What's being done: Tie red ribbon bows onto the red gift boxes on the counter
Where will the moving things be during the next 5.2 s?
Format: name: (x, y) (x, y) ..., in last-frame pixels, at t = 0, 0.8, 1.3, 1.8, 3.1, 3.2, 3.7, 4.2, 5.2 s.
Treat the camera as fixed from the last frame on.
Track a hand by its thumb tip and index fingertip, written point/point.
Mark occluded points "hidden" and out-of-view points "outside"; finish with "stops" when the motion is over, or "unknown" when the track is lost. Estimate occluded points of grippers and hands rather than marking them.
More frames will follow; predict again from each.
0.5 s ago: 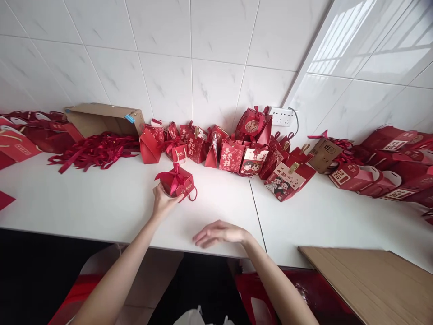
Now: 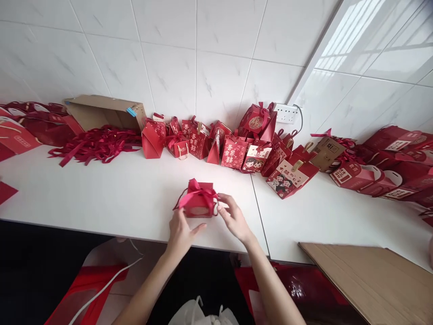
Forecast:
red gift box with ribbon bow and cord handle: (199, 201) (215, 201) (216, 202) (217, 203) (220, 203) (220, 203) (217, 203) (217, 204) (214, 206)
left hand: (200, 220)/(183, 206) (203, 213)/(203, 220) (212, 227)/(215, 227) (214, 188)/(218, 193) (216, 195)/(215, 199) (216, 195)/(215, 199) (217, 195)/(214, 200) (218, 196)/(215, 199) (207, 194)/(204, 195)
right hand: (220, 203)/(218, 195) (216, 213)/(220, 226) (216, 218)/(225, 232) (216, 216)/(216, 229) (206, 217)/(194, 235) (212, 216)/(206, 235) (232, 204)/(229, 207) (228, 197)/(229, 194) (226, 191)/(234, 206)

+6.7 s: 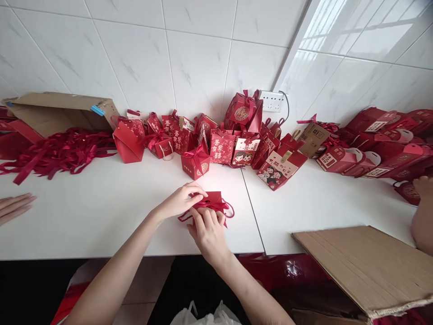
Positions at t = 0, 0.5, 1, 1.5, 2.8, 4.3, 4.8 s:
left hand: (203, 194)/(208, 199) (196, 197)/(205, 204) (210, 204)/(211, 207) (211, 205)/(211, 209) (200, 198)/(201, 198) (201, 204)/(197, 215) (202, 204)/(196, 214)
right hand: (191, 221)/(189, 211) (197, 216)/(193, 210) (206, 225)/(201, 228) (205, 233)/(199, 239) (222, 204)/(227, 207) (204, 228)/(202, 216) (201, 222)/(200, 216)

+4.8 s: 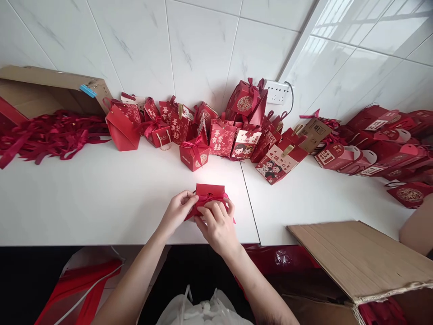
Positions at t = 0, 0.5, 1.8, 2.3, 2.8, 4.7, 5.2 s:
red gift box with ribbon bow and cord handle: (210, 200) (211, 203) (210, 207) (212, 205) (225, 208) outside hidden
left hand: (200, 196)/(194, 206) (198, 195)/(192, 205) (202, 194)/(193, 207) (202, 196)/(197, 202) (225, 229)/(232, 238) (249, 225)/(266, 227) (244, 227)/(267, 229)
right hand: (199, 214)/(198, 208) (199, 221)/(192, 217) (222, 194)/(228, 204) (220, 223)/(230, 184) (221, 231)/(249, 190) outside unknown

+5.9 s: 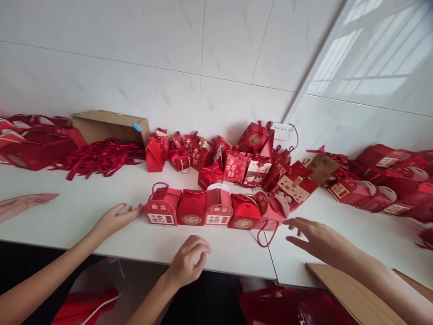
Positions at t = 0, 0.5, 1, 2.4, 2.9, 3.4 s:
row of five red gift boxes: (216, 208) (217, 209) (223, 209) (248, 215) (268, 217) (281, 219)
left hand: (201, 252)/(215, 253) (129, 199)/(135, 191) (151, 208)/(159, 194) (183, 198)/(187, 193) (206, 203)/(206, 195) (222, 206)/(221, 199)
right hand: (286, 237)/(279, 227) (267, 226)/(254, 197) (255, 226)/(256, 197) (300, 251)/(283, 215) unknown

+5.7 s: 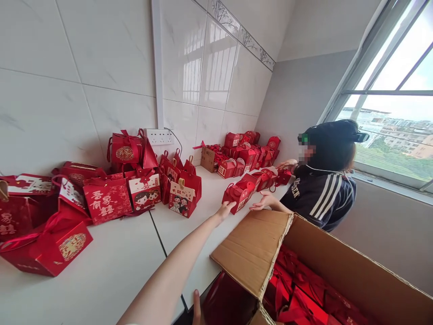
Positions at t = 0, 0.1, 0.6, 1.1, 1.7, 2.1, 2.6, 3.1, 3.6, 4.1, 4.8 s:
red gift box with ribbon bow: (51, 244) (51, 244) (51, 244) (51, 244) (39, 268) outside outside outside outside outside outside
row of five red gift boxes: (252, 184) (251, 184) (223, 196) (223, 196) (223, 196) (223, 196) (223, 196) (223, 196) (223, 196) (223, 196) hidden
left hand: (236, 200)/(236, 200) (235, 201)/(235, 200) (191, 287)/(196, 283) outside outside outside (51, 324)/outside outside outside outside outside
right hand: (252, 194)/(251, 198) (254, 194)/(251, 206) (238, 197)/(236, 211) unknown

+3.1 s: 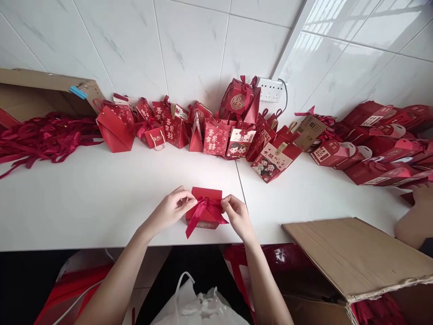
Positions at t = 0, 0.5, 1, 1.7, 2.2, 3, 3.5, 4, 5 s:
left hand: (197, 199)/(195, 205) (191, 197)/(187, 200) (190, 197)/(180, 210) (184, 201)/(177, 215) (180, 203)/(184, 201) (188, 203)/(191, 195) (182, 200)/(183, 199) (188, 203)/(189, 203) (181, 201)/(178, 208)
right hand: (222, 198)/(223, 209) (221, 200)/(224, 211) (219, 191)/(226, 208) (220, 199)/(221, 208) (219, 219)/(221, 195) (205, 231)/(211, 195) (205, 235)/(210, 195) (210, 195)/(221, 210) (206, 230)/(213, 189)

